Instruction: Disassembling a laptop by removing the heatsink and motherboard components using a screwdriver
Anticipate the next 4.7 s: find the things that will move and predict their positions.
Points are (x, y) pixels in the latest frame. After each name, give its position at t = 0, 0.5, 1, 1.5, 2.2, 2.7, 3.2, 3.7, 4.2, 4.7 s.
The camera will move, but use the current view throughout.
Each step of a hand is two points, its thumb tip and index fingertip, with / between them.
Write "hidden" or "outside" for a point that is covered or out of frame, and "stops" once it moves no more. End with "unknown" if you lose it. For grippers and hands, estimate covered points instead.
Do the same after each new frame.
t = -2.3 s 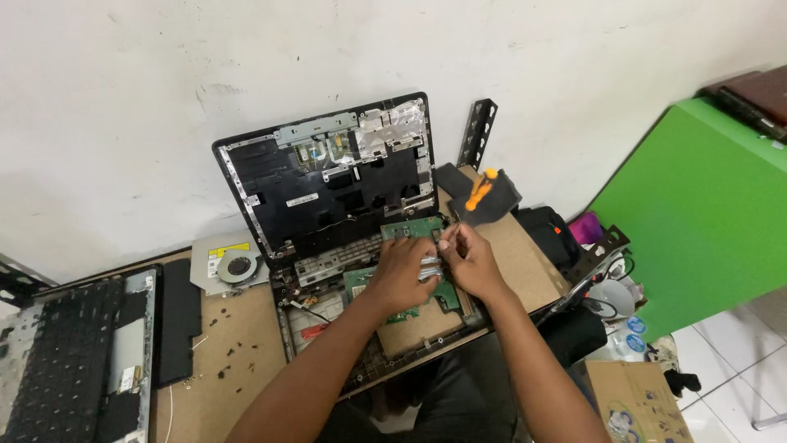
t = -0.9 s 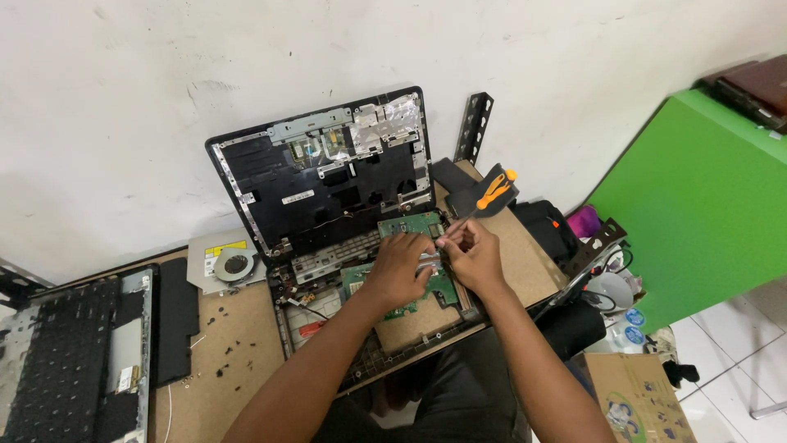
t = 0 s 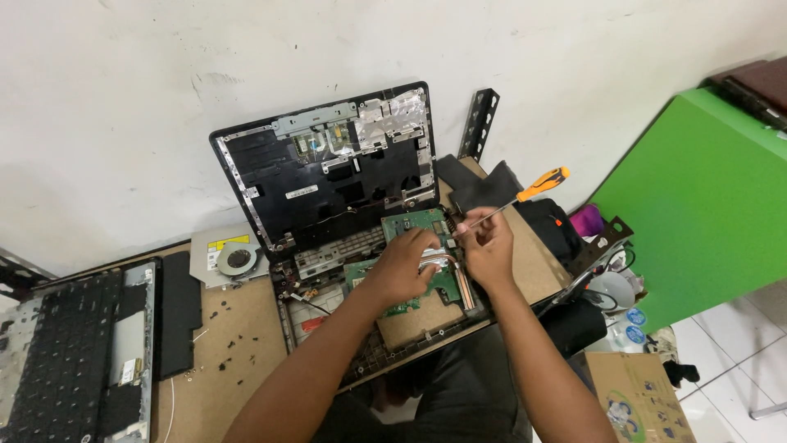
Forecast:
orange-handled screwdriver: (519, 198) (517, 199) (516, 197) (518, 200) (498, 268) (482, 285) (495, 275) (485, 265) stops
copper-pipe heatsink with silver plate: (435, 258) (433, 260) (430, 259) (424, 248) (406, 226) (410, 234) (426, 239) (419, 239) (412, 233) (407, 231)
left hand: (434, 268)/(438, 250) (419, 252)/(423, 236) (416, 250)/(417, 233) (406, 240)/(403, 228) (383, 218)/(371, 215) (392, 228)/(378, 221) (386, 197)/(398, 221) (401, 227)/(399, 224) (387, 221)/(391, 214) (383, 217)/(385, 212)
right hand: (463, 224)/(472, 213) (462, 223)/(471, 213) (460, 224)/(469, 213) (474, 217)/(470, 218) (454, 239)/(446, 222) (448, 246)/(441, 231) (458, 224)/(467, 244) (451, 226)/(463, 241) (450, 221)/(452, 222) (454, 220)/(457, 217)

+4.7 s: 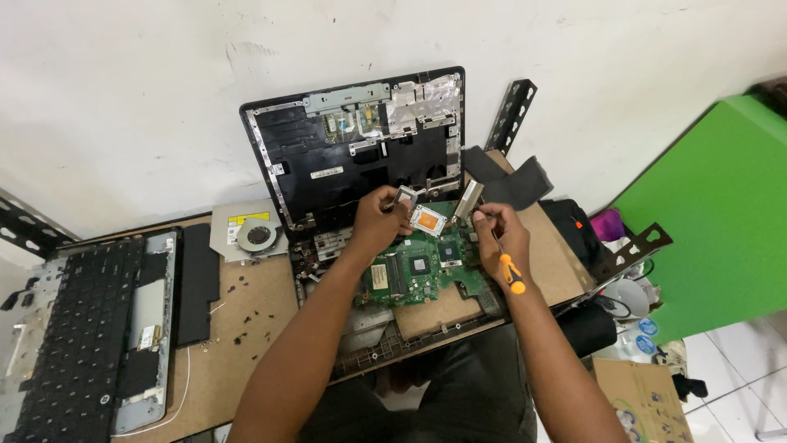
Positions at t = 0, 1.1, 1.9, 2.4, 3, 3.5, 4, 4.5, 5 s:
orange-handled screwdriver: (504, 258) (511, 267) (463, 297) (462, 292) (455, 293) (459, 295) (469, 298) stops
left hand: (405, 204)/(408, 199) (402, 204)/(395, 198) (403, 201)/(395, 194) (406, 209)/(397, 206) (404, 206)/(396, 200) (409, 261)/(418, 256) (410, 276)/(414, 264) (424, 276)/(423, 267) (425, 261)/(423, 263)
right hand: (479, 213)/(482, 210) (462, 242)/(451, 233) (428, 264)/(422, 262) (427, 265)/(422, 257) (421, 261)/(418, 257) (423, 262)/(420, 258) (429, 269)/(429, 268) (428, 264)/(428, 259) (429, 255)/(429, 248)

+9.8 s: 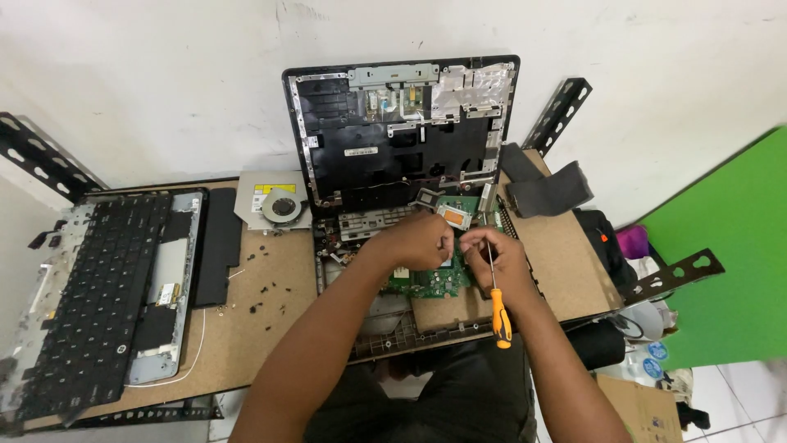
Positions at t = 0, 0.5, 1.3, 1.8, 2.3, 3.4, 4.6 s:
orange-handled screwdriver: (497, 290) (496, 291) (496, 291) (496, 291) (497, 291) (497, 291) (480, 298)
left hand: (446, 258)/(445, 263) (445, 257)/(442, 263) (444, 254)/(440, 260) (444, 254)/(438, 260) (445, 254)/(438, 260) (447, 258)/(443, 248) (442, 261)/(443, 247)
right hand: (465, 245)/(458, 238) (466, 244)/(458, 238) (465, 245)/(458, 238) (466, 245)/(458, 239) (463, 245)/(457, 238) (465, 246)/(459, 239) (454, 259)/(453, 251)

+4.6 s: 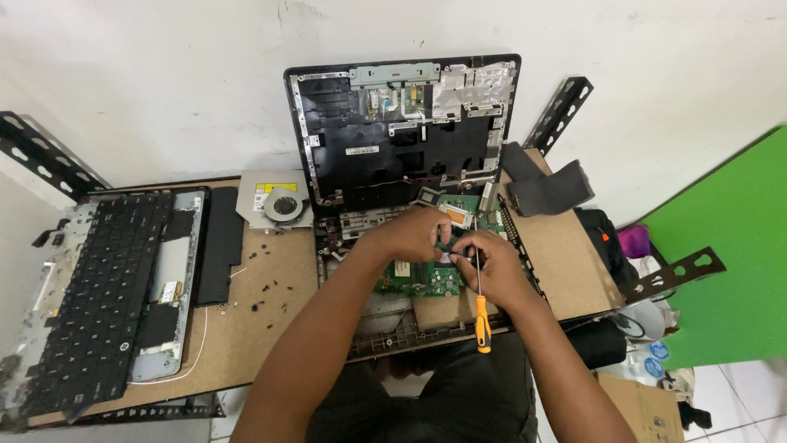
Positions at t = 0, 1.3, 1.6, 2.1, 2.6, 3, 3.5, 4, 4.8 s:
orange-handled screwdriver: (481, 297) (471, 293) (471, 295) (470, 295) (477, 293) (504, 286) (513, 289) (517, 286) (518, 283)
left hand: (443, 260)/(443, 246) (453, 223)/(441, 235) (451, 225)/(439, 236) (451, 230)/(443, 236) (443, 227)/(438, 240) (436, 223)/(450, 222) (438, 217)/(451, 207) (452, 229)/(456, 216) (454, 228)/(462, 205)
right hand: (455, 258)/(453, 250) (444, 254)/(451, 247) (442, 254)/(450, 249) (441, 254)/(450, 251) (461, 242)/(451, 243) (477, 236)/(462, 231) (498, 226)/(470, 217) (497, 222)/(487, 215) (495, 223)/(485, 219)

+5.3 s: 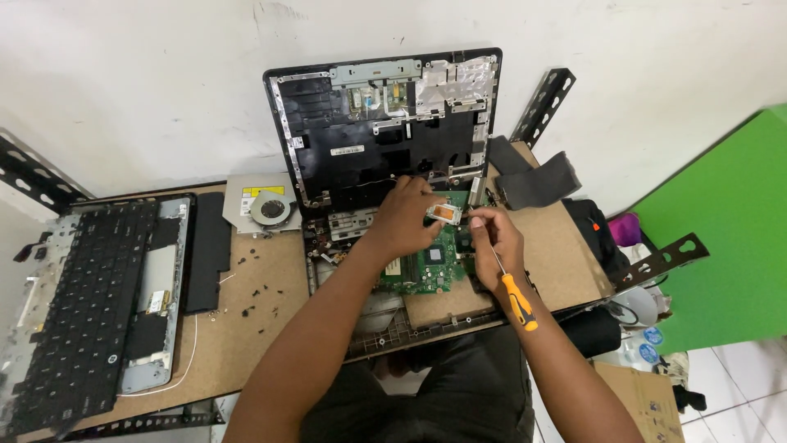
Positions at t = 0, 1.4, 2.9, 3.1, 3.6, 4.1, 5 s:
orange-handled screwdriver: (507, 277) (505, 275) (497, 279) (496, 276) (503, 273) (507, 316) (442, 386)
right hand: (480, 218)/(472, 213) (476, 219)/(469, 214) (460, 228)/(460, 225) (458, 228)/(455, 220) (468, 220)/(458, 218) (454, 262)/(447, 270) (415, 336)/(428, 340)

